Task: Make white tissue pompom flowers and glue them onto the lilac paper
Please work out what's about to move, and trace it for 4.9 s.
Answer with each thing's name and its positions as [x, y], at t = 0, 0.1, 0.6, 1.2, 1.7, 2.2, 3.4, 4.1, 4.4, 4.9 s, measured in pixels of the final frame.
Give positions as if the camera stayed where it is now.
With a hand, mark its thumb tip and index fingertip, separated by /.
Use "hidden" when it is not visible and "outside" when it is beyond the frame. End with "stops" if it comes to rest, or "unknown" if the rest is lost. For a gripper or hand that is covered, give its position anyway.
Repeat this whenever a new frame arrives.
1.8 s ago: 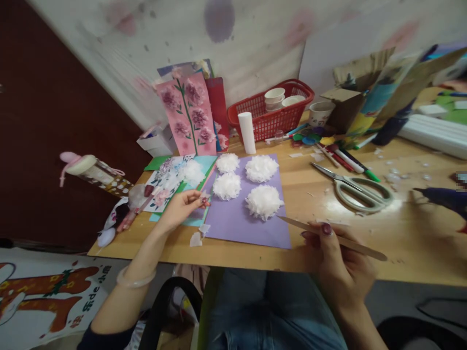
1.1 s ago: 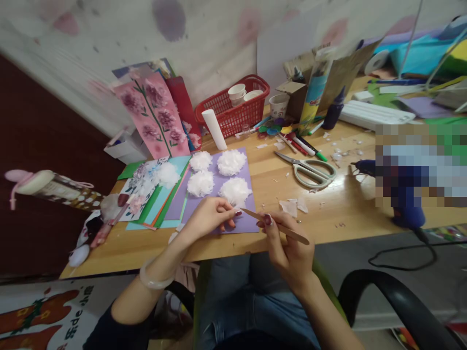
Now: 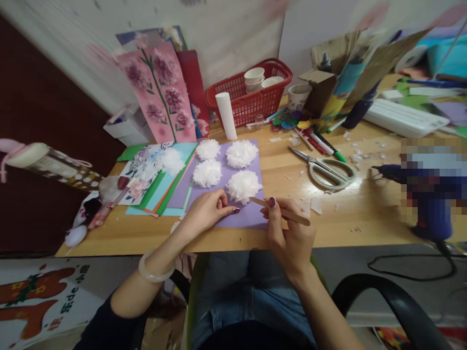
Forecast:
metal tweezers: [280, 211] [284, 212] [270, 208] [272, 210] [264, 208] [263, 204] [270, 215] [281, 224] [280, 222] [266, 212]
left hand: [238, 209]/[224, 208] [238, 209]/[224, 209] [239, 210]/[224, 211] [239, 210]/[225, 212] [239, 211]/[224, 212] [237, 211]/[225, 212] [237, 201]/[229, 202] [230, 203]/[236, 195] [225, 201]/[224, 196] [233, 209]/[241, 203]
right hand: [272, 204]/[264, 205] [276, 204]/[268, 207] [265, 204]/[257, 205] [266, 206]/[259, 207] [259, 205]/[253, 205] [258, 200]/[252, 199] [264, 214]/[254, 210] [278, 222]/[269, 218] [275, 219]/[268, 217] [262, 212]/[252, 206]

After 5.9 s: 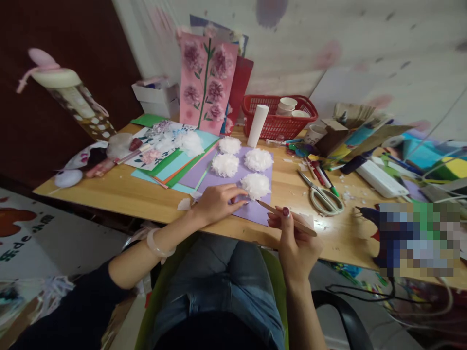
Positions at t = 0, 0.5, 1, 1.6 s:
metal tweezers: [287, 218] [292, 221] [305, 222] [342, 245]
left hand: [246, 201]/[247, 197] [244, 198]/[244, 200] [235, 196]/[227, 194] [250, 201]/[244, 203]
right hand: [284, 212]/[276, 210] [296, 215]/[284, 213] [307, 215]/[294, 214] [349, 236]/[332, 224]

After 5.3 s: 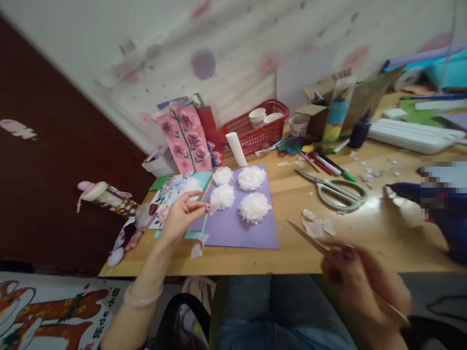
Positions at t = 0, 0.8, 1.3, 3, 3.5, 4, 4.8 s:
metal tweezers: [343, 266] [291, 244] [283, 244] hidden [322, 250] [336, 257] [314, 258]
small white tissue piece: [212, 209] [264, 217] [264, 219] hidden hidden hidden hidden
small white tissue piece: hidden hidden hidden hidden [183, 192] [182, 196] [237, 236]
left hand: [210, 208]/[203, 196] [258, 221]/[260, 211] [245, 230]/[240, 210] [177, 195]/[173, 185] [181, 196]/[173, 186] [179, 196]/[171, 189] [232, 230]/[228, 220]
right hand: [336, 248]/[320, 239] [288, 236]/[285, 252] [277, 234]/[277, 249] unknown

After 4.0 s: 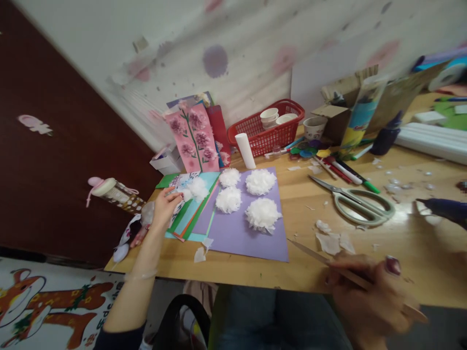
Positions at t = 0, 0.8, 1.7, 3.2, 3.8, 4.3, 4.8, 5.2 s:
metal tweezers: [354, 277] [329, 277] [287, 265] [300, 249] [324, 249] [300, 241] [344, 279] [300, 250]
small white tissue piece: [186, 195] [242, 241] [251, 246] [273, 227] hidden hidden hidden hidden
small white tissue piece: hidden hidden hidden [245, 241] [245, 241] [245, 240] [269, 247] [267, 228]
left hand: [184, 196]/[176, 188] [237, 236]/[233, 224] [246, 251]/[244, 236] [237, 246]/[240, 247] [236, 246]/[240, 246] [237, 245]/[240, 247] [257, 243]/[259, 247] [263, 232]/[264, 231]
right hand: [347, 250]/[323, 265] [338, 254]/[304, 271] [283, 249]/[278, 269] [297, 237]/[291, 252] [317, 225]/[303, 239] [298, 223]/[291, 243] [339, 247]/[315, 263] [304, 239]/[292, 254]

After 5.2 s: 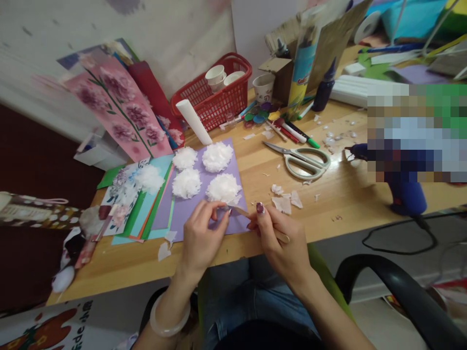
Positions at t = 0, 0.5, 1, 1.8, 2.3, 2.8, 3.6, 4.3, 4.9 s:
metal tweezers: [257, 221] [249, 218] [260, 224] [273, 230] [253, 220] [250, 219] [252, 227] [253, 227] [263, 229]
left hand: [224, 211]/[224, 210] [215, 219]/[211, 200] [215, 219]/[211, 201] [223, 208]/[227, 208] [215, 215]/[201, 203] [216, 215]/[203, 200] [216, 215]/[203, 200] [216, 215]/[203, 200] [212, 215]/[201, 199]
right hand: [258, 209]/[250, 226] [246, 206]/[240, 217] [256, 210]/[249, 225] [270, 212]/[257, 228] [250, 208]/[243, 221] [245, 212]/[239, 213] [245, 221]/[242, 226] [248, 222]/[242, 224] [256, 219]/[252, 229]

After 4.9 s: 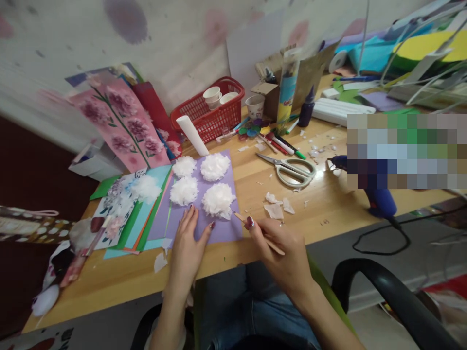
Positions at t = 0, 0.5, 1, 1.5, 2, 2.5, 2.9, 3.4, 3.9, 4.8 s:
metal tweezers: [259, 233] [262, 223] [263, 217] [271, 217] [276, 221] [280, 224] [293, 250] [265, 229] [252, 223] [267, 235]
small white tissue piece: hidden hidden hidden hidden hidden [133, 187] [226, 233] [229, 211] [226, 211] hidden
left hand: [210, 223]/[199, 208] [206, 230]/[201, 213] [205, 233]/[201, 214] [151, 218]/[152, 208] [131, 192]/[132, 185] [130, 183]/[131, 186] [218, 228]/[221, 231] [223, 209]/[228, 208] [206, 229]/[199, 208] [206, 231]/[200, 212]
right hand: [252, 224]/[248, 234] [255, 214]/[247, 223] [256, 205]/[248, 216] [265, 206]/[257, 211] [270, 204]/[263, 209] [275, 204]/[265, 211] [292, 229]/[267, 246] [263, 217]/[253, 232] [248, 210]/[244, 228] [259, 215]/[250, 229]

